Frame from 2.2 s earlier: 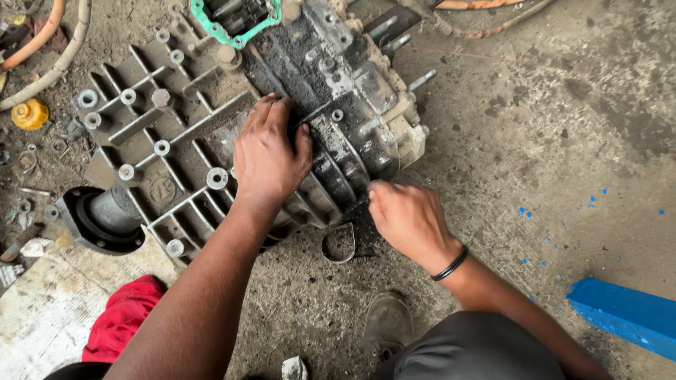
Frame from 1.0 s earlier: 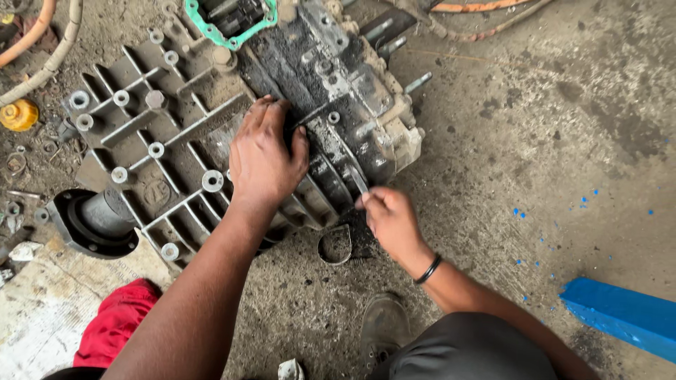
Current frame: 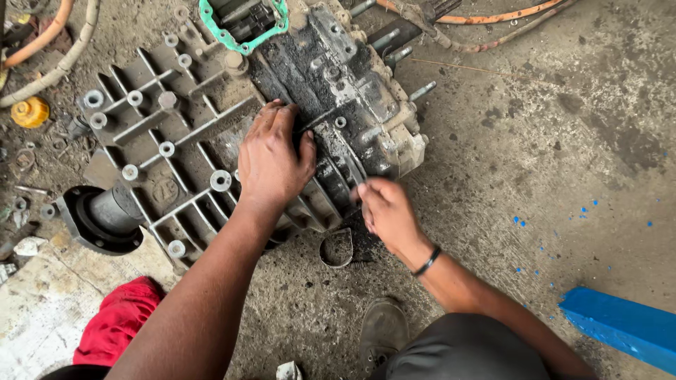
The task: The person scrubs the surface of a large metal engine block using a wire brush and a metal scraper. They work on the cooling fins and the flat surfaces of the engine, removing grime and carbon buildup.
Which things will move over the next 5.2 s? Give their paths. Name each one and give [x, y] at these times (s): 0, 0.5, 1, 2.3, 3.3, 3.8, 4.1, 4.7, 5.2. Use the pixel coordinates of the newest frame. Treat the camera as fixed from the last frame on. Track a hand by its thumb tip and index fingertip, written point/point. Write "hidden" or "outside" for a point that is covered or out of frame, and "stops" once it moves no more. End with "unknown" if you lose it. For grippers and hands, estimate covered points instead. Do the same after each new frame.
thin metal scraper blade: [356, 173] [360, 190] hidden [355, 183] [361, 180] [379, 151] [356, 139] [306, 115] [304, 120]
flanged metal cylinder: hidden hidden hidden hidden hidden outside outside [585, 153] [611, 154]
left hand: [305, 133]/[291, 106] [304, 133]/[289, 105] [303, 132]/[289, 106] [302, 132]/[287, 105] [297, 129]/[282, 106] [338, 163]/[326, 150] [362, 189]/[368, 193] [303, 125]/[296, 127] [302, 128]/[292, 133]
right hand: [363, 189]/[355, 202] [367, 202]/[362, 215] [374, 192]/[377, 195] [362, 197]/[361, 207] [365, 189]/[361, 200] [379, 176]/[366, 182] [356, 211]/[345, 207] [620, 145]/[675, 165] [618, 180]/[608, 182]

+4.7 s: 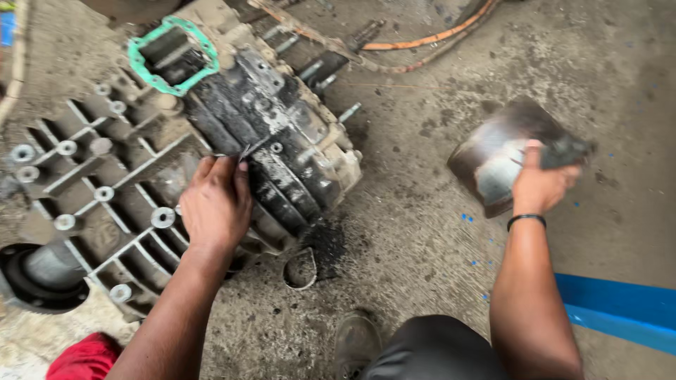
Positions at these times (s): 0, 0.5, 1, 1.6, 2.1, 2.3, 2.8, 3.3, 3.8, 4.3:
thin metal scraper blade: [244, 154] [245, 159] [285, 169] [330, 181] [300, 225] [304, 267] [280, 239] [250, 169] hidden hidden
flanged metal cylinder: [512, 156] [535, 154] [513, 307] hidden hidden hidden hidden hidden hidden hidden
left hand: [241, 164]/[237, 166] [244, 167]/[235, 172] [291, 183]/[282, 184] [313, 183]/[310, 178] [285, 231]/[278, 223] [289, 263]/[280, 255] [261, 240]/[264, 227] [245, 189]/[237, 173] [308, 215]/[324, 221] [312, 230]/[323, 233]
right hand: [540, 145]/[588, 158] [548, 176]/[542, 178] [534, 323]/[543, 302] [509, 304]/[507, 292] [497, 290]/[494, 280] [491, 284]/[488, 276] [482, 259]/[480, 254] [467, 241]/[460, 230] [337, 181]/[348, 148] [314, 249]/[308, 253]

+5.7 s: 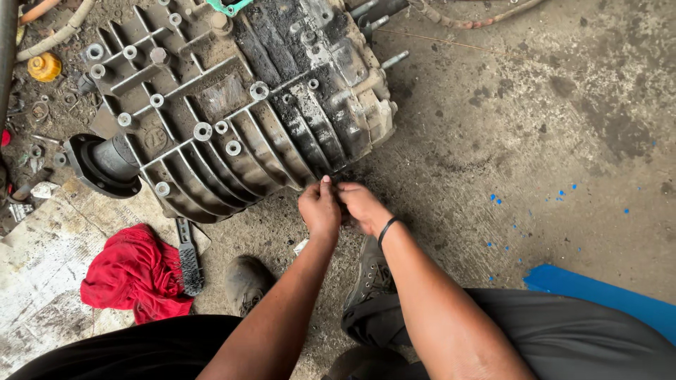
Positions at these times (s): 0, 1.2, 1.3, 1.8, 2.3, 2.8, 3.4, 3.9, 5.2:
left hand: [326, 179]/[331, 192] [318, 171]/[321, 181] [313, 168]/[318, 180] [321, 181]/[321, 185] [317, 177]/[320, 186] [315, 178]/[315, 184] [314, 177]/[316, 183] [315, 171]/[315, 178] [325, 181]/[332, 184]
right hand: [336, 191]/[327, 195] [326, 186]/[315, 184] [324, 182]/[312, 180] [327, 190]/[319, 192] [326, 191]/[316, 192] [325, 190]/[316, 193] [323, 185]/[313, 190] [323, 180]/[313, 183] [329, 187]/[330, 192]

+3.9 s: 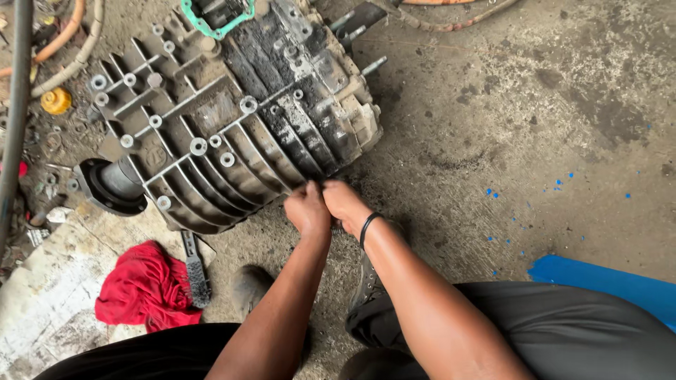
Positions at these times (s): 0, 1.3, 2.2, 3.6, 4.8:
left hand: [311, 180]/[312, 186] [322, 188]/[329, 191] [309, 207]/[308, 211] [301, 195]/[298, 204] [302, 200]/[294, 199]
right hand: [319, 188]/[310, 191] [326, 194]/[327, 199] [339, 187]/[343, 188] [331, 190]/[330, 193] [331, 192]/[328, 194]

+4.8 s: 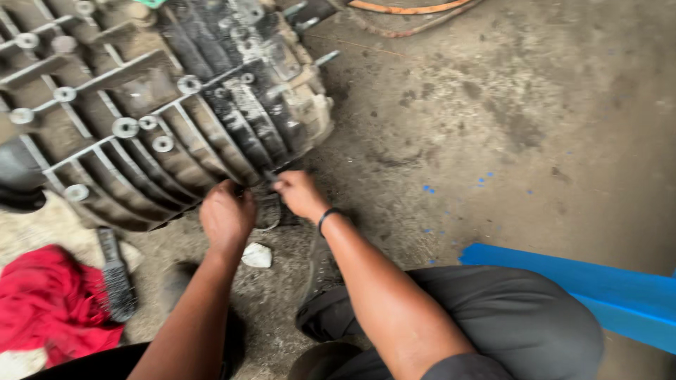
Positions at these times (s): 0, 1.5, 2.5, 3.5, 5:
thin metal scraper blade: [271, 177] hidden [284, 173] [289, 164] [307, 157]
right hand: [278, 183]/[276, 185] [285, 177]/[286, 177] [292, 175]/[290, 175] [293, 172]/[288, 178] [309, 162]/[312, 165]

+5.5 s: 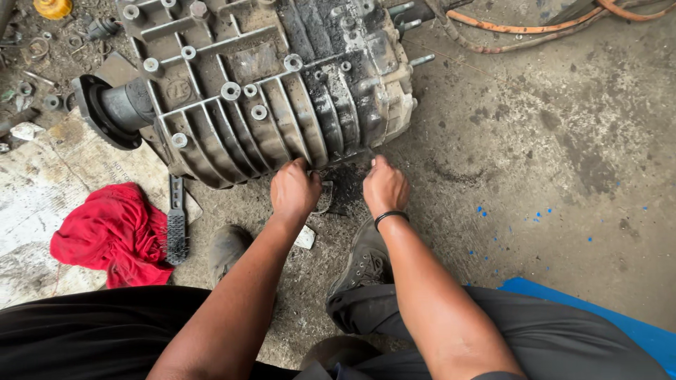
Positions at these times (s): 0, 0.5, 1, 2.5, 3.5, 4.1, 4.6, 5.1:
thin metal scraper blade: [372, 154] [362, 159] [382, 146] [369, 152] [349, 160] [353, 157] [356, 155] [364, 153]
right hand: [373, 164]/[375, 167] [363, 164]/[358, 172] [381, 149]/[380, 156] [369, 159]/[370, 163] [357, 159]/[352, 163] [354, 154]/[354, 163] [358, 153]/[358, 163] [367, 161]/[368, 166]

